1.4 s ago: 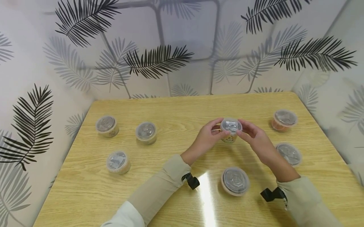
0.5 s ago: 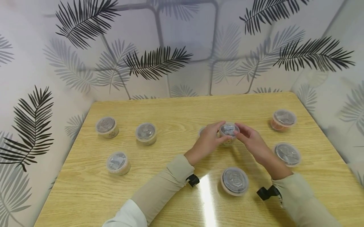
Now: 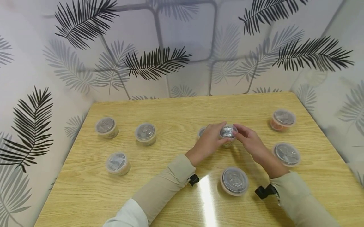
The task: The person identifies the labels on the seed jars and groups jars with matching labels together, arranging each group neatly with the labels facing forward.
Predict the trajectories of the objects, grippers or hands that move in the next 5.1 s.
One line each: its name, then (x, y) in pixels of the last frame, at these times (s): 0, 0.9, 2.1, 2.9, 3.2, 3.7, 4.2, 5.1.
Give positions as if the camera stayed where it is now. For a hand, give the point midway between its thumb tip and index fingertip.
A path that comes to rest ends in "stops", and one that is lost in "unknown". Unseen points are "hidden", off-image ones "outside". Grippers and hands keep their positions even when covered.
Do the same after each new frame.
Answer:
seed jar with orange label: (234, 182) (234, 182) (234, 182) (231, 179) (229, 175) (222, 157) (216, 148) (211, 142)
left hand: (226, 129) (226, 130) (219, 162) (224, 170) (221, 164) (216, 149) (211, 141) (201, 134)
right hand: (230, 127) (228, 128) (235, 167) (230, 172) (229, 166) (224, 150) (218, 141) (219, 136)

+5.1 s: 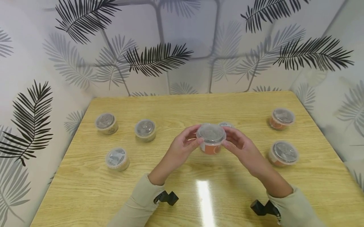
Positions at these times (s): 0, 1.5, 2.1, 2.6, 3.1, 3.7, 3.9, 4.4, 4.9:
seed jar with orange label: (211, 139) (217, 136) (234, 130) (251, 122) (266, 121) (268, 125) (266, 127) stops
left hand: (202, 131) (207, 130) (224, 123) (241, 117) (257, 116) (260, 121) (258, 122) (257, 124) (261, 125)
right hand: (219, 134) (223, 130) (239, 125) (256, 119) (269, 118) (268, 121) (267, 122) stops

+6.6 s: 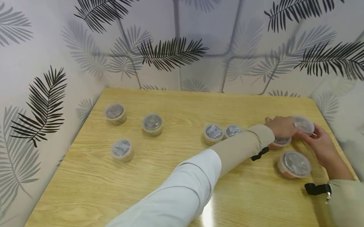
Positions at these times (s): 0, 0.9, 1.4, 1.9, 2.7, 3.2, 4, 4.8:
seed jar with orange label: (301, 127) (303, 113) (260, 128) (252, 130) (283, 129) (305, 128) (316, 134) (316, 137)
left hand: (290, 128) (285, 109) (249, 121) (241, 123) (270, 123) (290, 121) (303, 130) (305, 131)

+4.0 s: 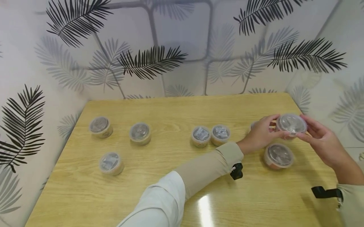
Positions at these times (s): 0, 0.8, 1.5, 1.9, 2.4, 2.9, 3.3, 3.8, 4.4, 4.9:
seed jar with orange label: (290, 126) (291, 128) (286, 130) (286, 129) (280, 130) stops
seed jar with orange label: (279, 157) (279, 157) (279, 157) (279, 157) (279, 157) (274, 156) (269, 157) (264, 147) (241, 143) (236, 146)
left hand: (279, 124) (282, 124) (279, 126) (278, 124) (272, 134) (268, 153) (264, 152) (257, 141) (239, 135) (235, 136)
right hand: (291, 124) (290, 127) (283, 129) (283, 128) (287, 137) (277, 152) (272, 153) (270, 143) (253, 136) (247, 139)

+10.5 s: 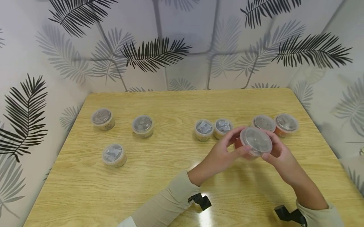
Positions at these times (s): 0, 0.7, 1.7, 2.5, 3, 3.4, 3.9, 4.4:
seed jar with orange label: (254, 143) (264, 138) (311, 133) (311, 137) (312, 133) (309, 127) (305, 129) (305, 129)
left hand: (243, 135) (253, 132) (300, 131) (299, 133) (299, 135) (302, 136) (290, 124) (198, 123)
right hand: (254, 138) (265, 134) (308, 130) (307, 134) (308, 130) (307, 125) (307, 112) (239, 116)

